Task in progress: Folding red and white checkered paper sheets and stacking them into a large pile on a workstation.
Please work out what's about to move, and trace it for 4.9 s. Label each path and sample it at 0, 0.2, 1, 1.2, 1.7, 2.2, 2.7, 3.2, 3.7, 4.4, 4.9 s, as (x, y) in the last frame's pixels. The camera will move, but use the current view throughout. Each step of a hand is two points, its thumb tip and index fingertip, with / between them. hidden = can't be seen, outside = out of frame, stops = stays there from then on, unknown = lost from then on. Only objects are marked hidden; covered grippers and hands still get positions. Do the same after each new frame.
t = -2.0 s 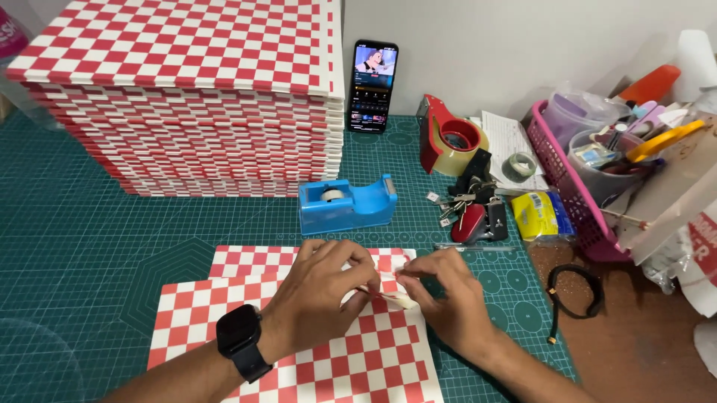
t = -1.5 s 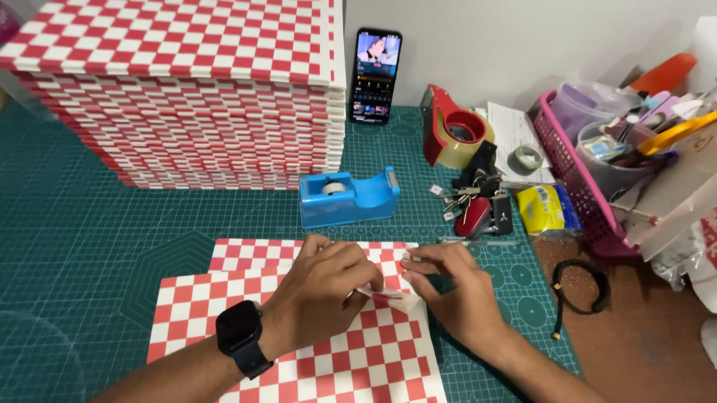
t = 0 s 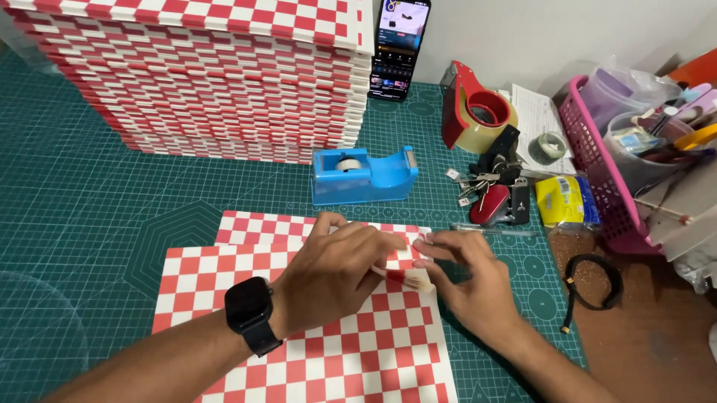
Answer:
left hand: (384, 258)/(396, 257) (386, 262)/(390, 272) (380, 263)/(388, 270) (385, 265)/(390, 268) (376, 265)/(386, 268) (380, 261)/(385, 271) (378, 262)/(385, 267) (382, 260)/(388, 269) (384, 261)/(387, 271) (387, 260)/(387, 270) (374, 261)/(393, 265)
right hand: (424, 267)/(434, 238) (419, 270)/(430, 241) (420, 270)/(428, 249) (433, 268)/(443, 253) (419, 271)/(431, 247) (420, 272)/(433, 240) (428, 269)/(445, 235) (425, 267)/(452, 236) (424, 270)/(454, 240) (433, 265)/(450, 246) (423, 269)/(436, 239)

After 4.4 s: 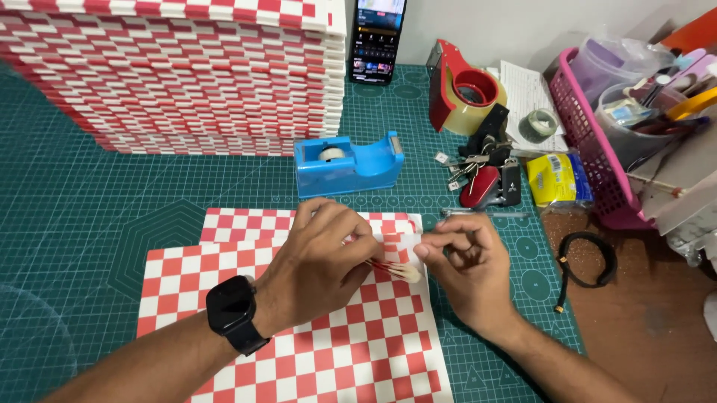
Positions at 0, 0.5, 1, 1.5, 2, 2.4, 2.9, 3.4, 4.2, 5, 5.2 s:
bundle of red and white checkered paper sheets: (300, 334) (299, 333) (300, 334) (300, 336) (301, 335) (322, 334) (320, 335) (310, 337) (303, 336) (306, 338) (310, 337)
left hand: (373, 249)/(372, 259) (360, 251)/(379, 254) (373, 249)/(378, 254) (365, 255)/(374, 265) (359, 253)/(383, 254) (369, 259)/(380, 254) (375, 259)/(384, 256) (368, 260)/(379, 263) (360, 254)/(377, 263) (369, 258)/(379, 254) (371, 258)/(378, 250)
right hand: (421, 252)/(437, 231) (411, 256)/(423, 225) (419, 260)/(431, 241) (407, 255)/(416, 234) (408, 254)/(424, 218) (423, 261)/(433, 243) (405, 257)/(417, 229) (411, 259)/(421, 224) (406, 255)/(419, 226) (414, 257)/(421, 243) (424, 257)/(429, 232)

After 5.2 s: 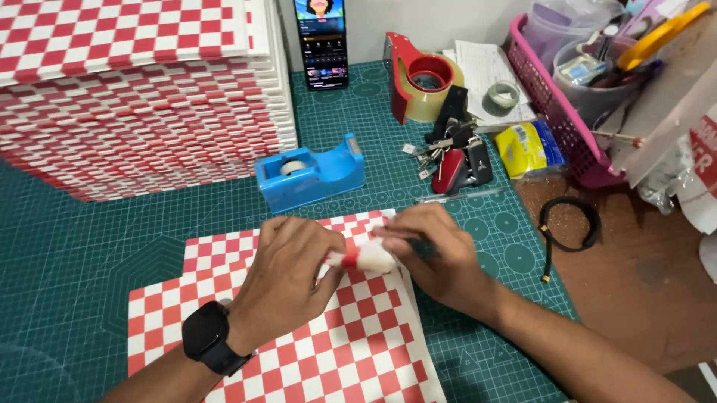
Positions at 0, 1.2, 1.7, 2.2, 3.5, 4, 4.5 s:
bundle of red and white checkered paper sheets: (286, 350) (282, 348) (284, 348) (281, 349) (279, 348) (275, 356) outside
left hand: (338, 264)/(342, 255) (339, 263)/(341, 247) (342, 265)/(352, 255) (354, 273)/(356, 260) (331, 259)/(338, 269) (314, 270)/(309, 286) outside
right hand: (388, 254)/(390, 229) (382, 249)/(382, 225) (383, 245)/(377, 224) (381, 245)/(384, 224) (384, 293)/(378, 239) (388, 293)/(375, 267) (379, 291)/(369, 276)

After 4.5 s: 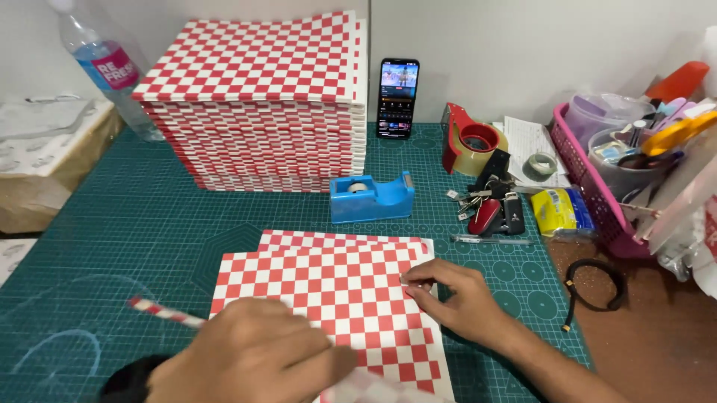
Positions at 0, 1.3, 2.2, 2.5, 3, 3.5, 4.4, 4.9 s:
bundle of red and white checkered paper sheets: (280, 375) (91, 315) (145, 292) stops
bundle of red and white checkered paper sheets: (334, 308) (334, 308) (334, 308) (334, 308) (324, 324) stops
left hand: (337, 361)/(340, 356) (139, 239)/(134, 238) (366, 253)/(374, 251) (382, 253)/(387, 248) (383, 253)/(382, 237) (364, 246)/(367, 262) (381, 257)/(381, 260) (378, 259)/(379, 259)
right hand: (410, 292)/(403, 279) (413, 290)/(405, 272) (406, 291)/(401, 285) (420, 282)/(412, 265) (417, 278)/(420, 255) (423, 271)/(428, 244) stops

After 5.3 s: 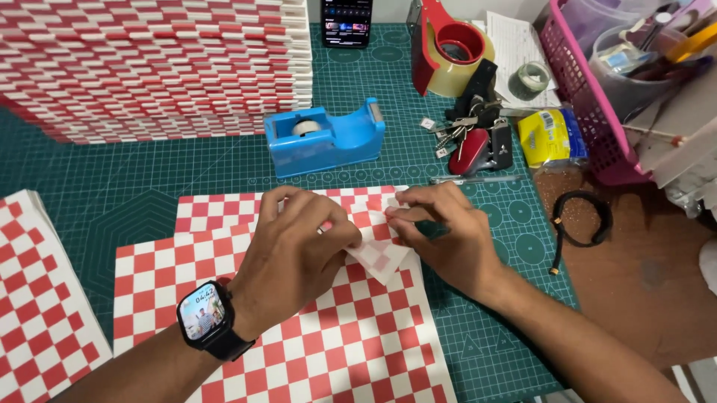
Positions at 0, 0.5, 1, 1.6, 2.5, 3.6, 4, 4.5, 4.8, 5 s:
left hand: (343, 236)/(348, 245) (346, 240)/(355, 242) (342, 237)/(353, 236) (350, 232)/(344, 234) (352, 228)/(342, 239) (340, 229)/(357, 220) (345, 233)/(356, 232) (349, 232)/(355, 233) (345, 232)/(354, 230) (344, 229)/(355, 223)
right hand: (390, 229)/(399, 200) (392, 228)/(403, 194) (395, 228)/(404, 192) (397, 225)/(408, 195) (390, 221)/(402, 193) (403, 217)/(411, 198) (395, 221)/(402, 198) (396, 222)/(403, 197) (409, 224)/(415, 207) (403, 220)/(407, 196)

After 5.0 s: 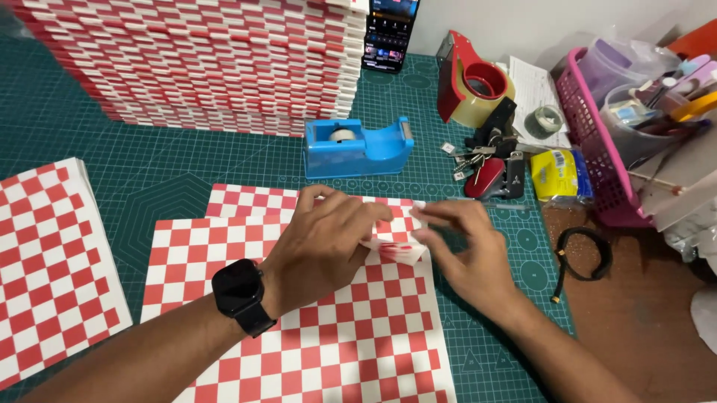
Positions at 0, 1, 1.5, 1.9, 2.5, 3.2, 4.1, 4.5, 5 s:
left hand: (371, 232)/(383, 227) (362, 240)/(374, 238) (358, 247)/(371, 243) (361, 247)/(373, 251) (362, 243)/(372, 248) (352, 238)/(372, 246) (367, 228)/(374, 243) (363, 227)/(367, 244) (364, 229)/(374, 241)
right hand: (425, 231)/(430, 209) (423, 230)/(435, 210) (417, 233)/(427, 220) (418, 235)/(426, 206) (429, 230)/(438, 208) (416, 246)/(433, 229) (424, 245)/(440, 227) (416, 240)/(428, 207) (414, 242)/(432, 203)

